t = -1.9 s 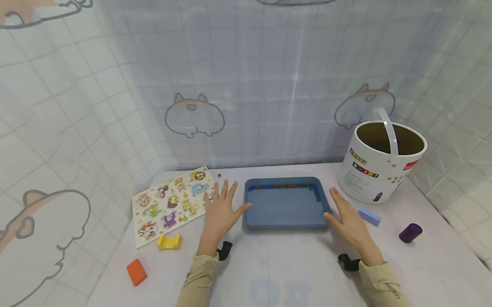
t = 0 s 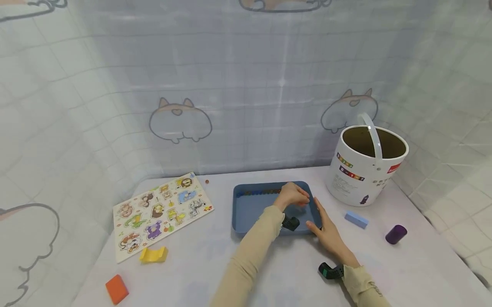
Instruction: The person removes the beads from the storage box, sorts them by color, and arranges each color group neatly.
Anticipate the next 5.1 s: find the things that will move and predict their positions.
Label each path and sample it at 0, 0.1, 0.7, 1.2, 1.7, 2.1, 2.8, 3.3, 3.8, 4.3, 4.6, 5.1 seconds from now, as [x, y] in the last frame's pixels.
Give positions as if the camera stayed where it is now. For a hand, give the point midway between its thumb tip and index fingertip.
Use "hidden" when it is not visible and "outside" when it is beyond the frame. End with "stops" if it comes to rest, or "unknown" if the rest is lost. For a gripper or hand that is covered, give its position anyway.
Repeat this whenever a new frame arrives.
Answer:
blue glass bead: [306, 200] [306, 200] [306, 200] [306, 200] [306, 200] hidden hidden hidden [303, 264] [307, 273] stops
left hand: [304, 201] [299, 198] [301, 256] [300, 248] [299, 198] [300, 200] [303, 200] [302, 205] [299, 272] [303, 284] [302, 281] [294, 213]

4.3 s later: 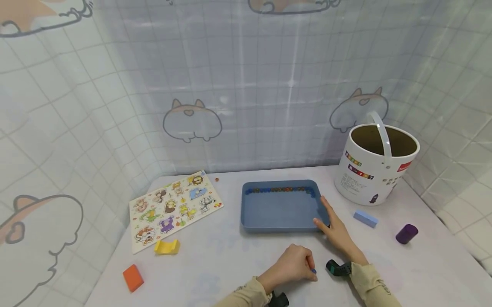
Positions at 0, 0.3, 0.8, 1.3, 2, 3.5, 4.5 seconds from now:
blue glass bead: [313, 195] [313, 195] [313, 195] hidden hidden [304, 268] [303, 270]
left hand: [309, 280] [308, 277] [301, 210] [303, 194] [313, 198] [301, 276] [301, 186]

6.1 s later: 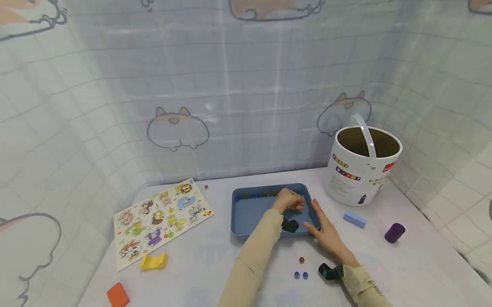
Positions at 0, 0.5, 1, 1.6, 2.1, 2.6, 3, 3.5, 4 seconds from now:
left hand: [298, 201] [289, 206] [284, 261] [285, 280] [278, 230] [289, 196] [293, 196] [302, 208] [298, 207]

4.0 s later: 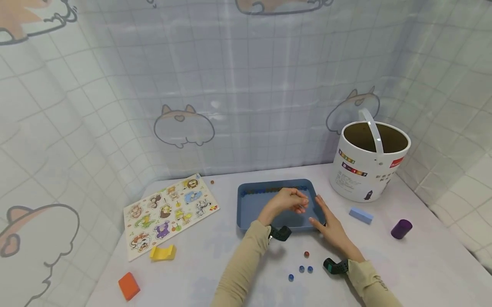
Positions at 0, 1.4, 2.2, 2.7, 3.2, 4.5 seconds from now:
left hand: [303, 203] [285, 263] [288, 276] [294, 200] [296, 186] [299, 199]

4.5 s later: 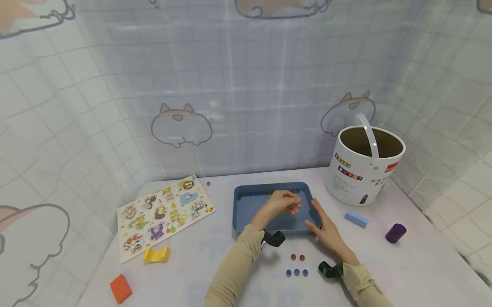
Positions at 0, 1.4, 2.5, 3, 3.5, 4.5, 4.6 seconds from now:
left hand: [296, 202] [281, 269] [289, 188] [301, 199] [298, 196] [268, 273] [269, 274]

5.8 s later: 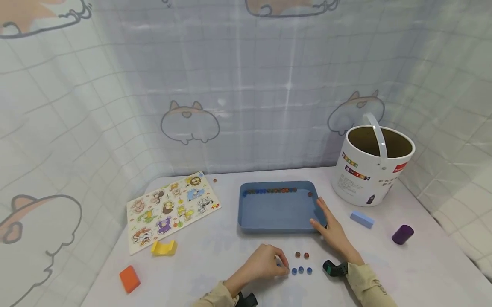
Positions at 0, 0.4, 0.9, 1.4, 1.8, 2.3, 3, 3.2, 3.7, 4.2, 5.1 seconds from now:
red glass bead: [310, 194] [310, 194] [310, 194] hidden hidden hidden hidden hidden [289, 256] stops
left hand: [281, 275] [286, 248] [295, 191] [306, 196] [306, 196] [304, 205] [285, 252] [281, 257] [285, 259] [290, 239] [310, 229]

